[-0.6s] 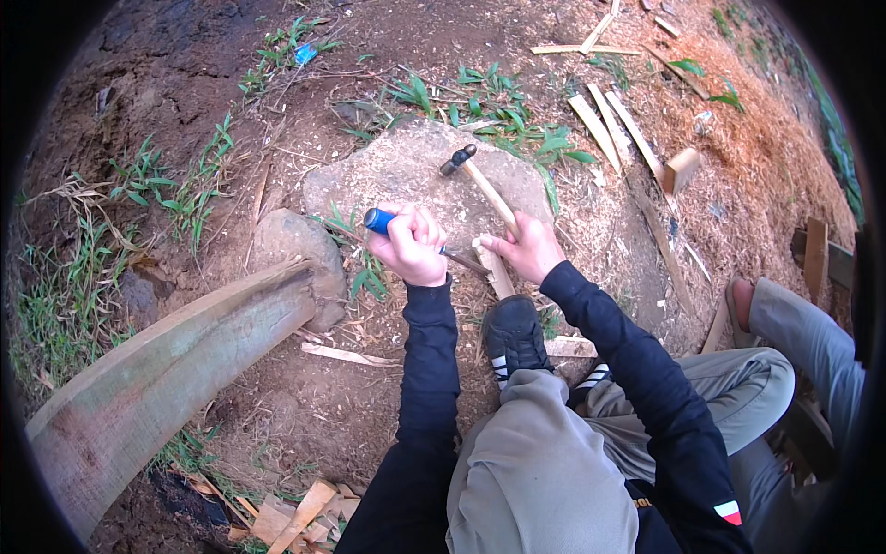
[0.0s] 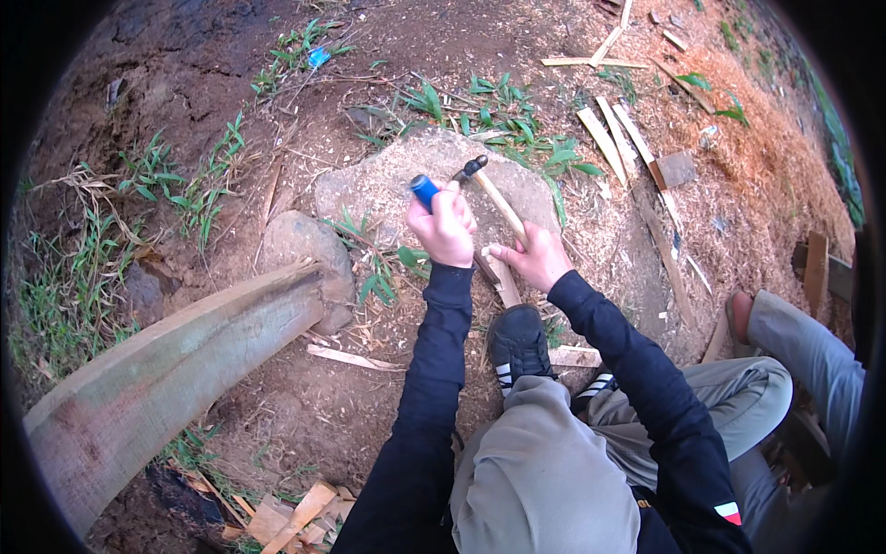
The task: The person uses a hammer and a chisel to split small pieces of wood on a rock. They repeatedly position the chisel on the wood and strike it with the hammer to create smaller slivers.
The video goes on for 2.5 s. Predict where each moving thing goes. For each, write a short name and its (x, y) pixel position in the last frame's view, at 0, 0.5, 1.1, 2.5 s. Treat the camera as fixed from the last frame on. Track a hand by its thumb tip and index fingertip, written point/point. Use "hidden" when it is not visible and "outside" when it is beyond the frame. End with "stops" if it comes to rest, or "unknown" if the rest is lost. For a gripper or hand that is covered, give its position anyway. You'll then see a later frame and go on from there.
hammer with wooden handle: (498, 201) (498, 199) (497, 202) (423, 37)
blue-handled chisel: (447, 222) (431, 236) (440, 226) (457, 219)
left hand: (450, 183)/(446, 187) (412, 202)/(418, 219) (431, 193)/(432, 201) (468, 187)/(464, 194)
right hand: (495, 252)/(527, 250) (494, 253)/(527, 251) (495, 252)/(530, 251) (488, 63)/(512, 75)

